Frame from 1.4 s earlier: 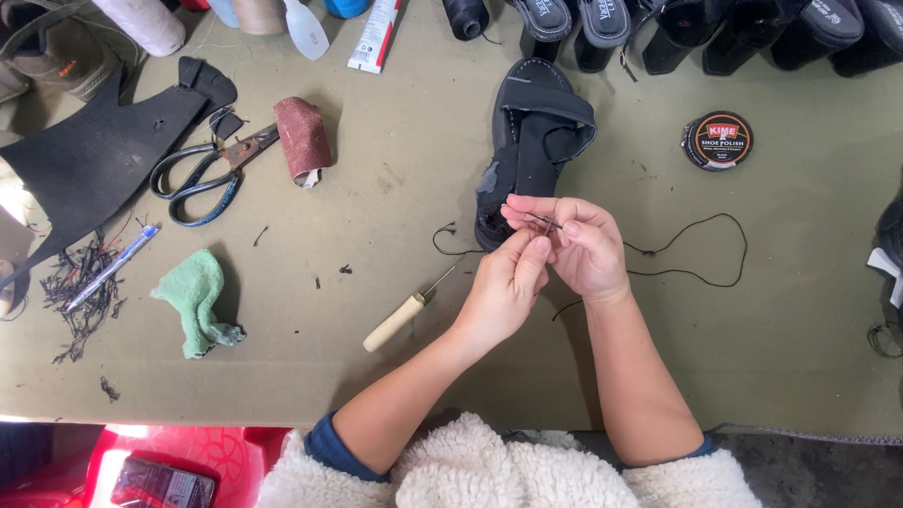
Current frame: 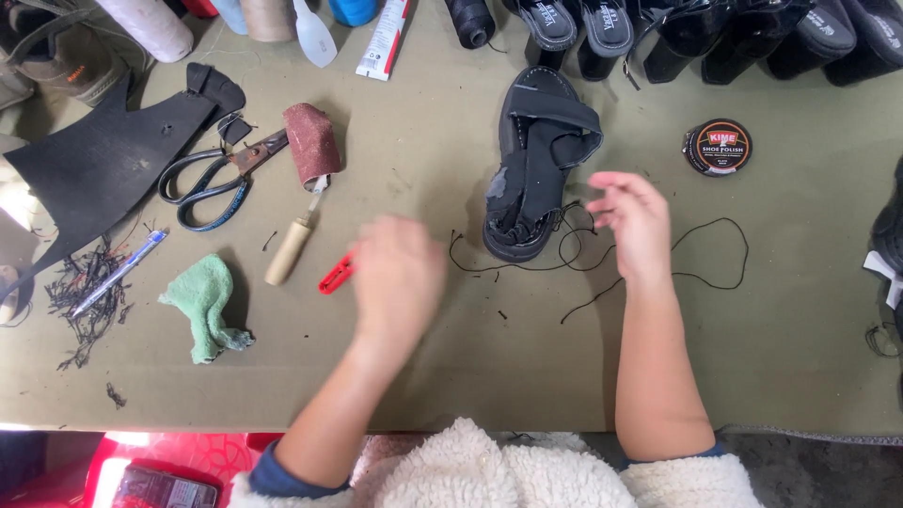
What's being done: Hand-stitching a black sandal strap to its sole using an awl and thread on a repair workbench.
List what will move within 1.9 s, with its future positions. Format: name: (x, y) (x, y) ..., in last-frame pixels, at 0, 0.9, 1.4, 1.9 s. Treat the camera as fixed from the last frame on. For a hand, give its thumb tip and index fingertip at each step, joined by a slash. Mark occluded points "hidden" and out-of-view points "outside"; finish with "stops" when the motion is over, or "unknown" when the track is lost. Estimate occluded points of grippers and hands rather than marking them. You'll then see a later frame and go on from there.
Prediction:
black thread piece: (463, 265) (460, 329) hidden hidden
left hand: (434, 261)/(414, 250) (380, 412)/(372, 415) (500, 273)/(463, 262) (492, 258)/(473, 262)
right hand: (614, 190)/(600, 177) (590, 208)/(567, 188) (572, 220)/(565, 187) (548, 242)/(565, 188)

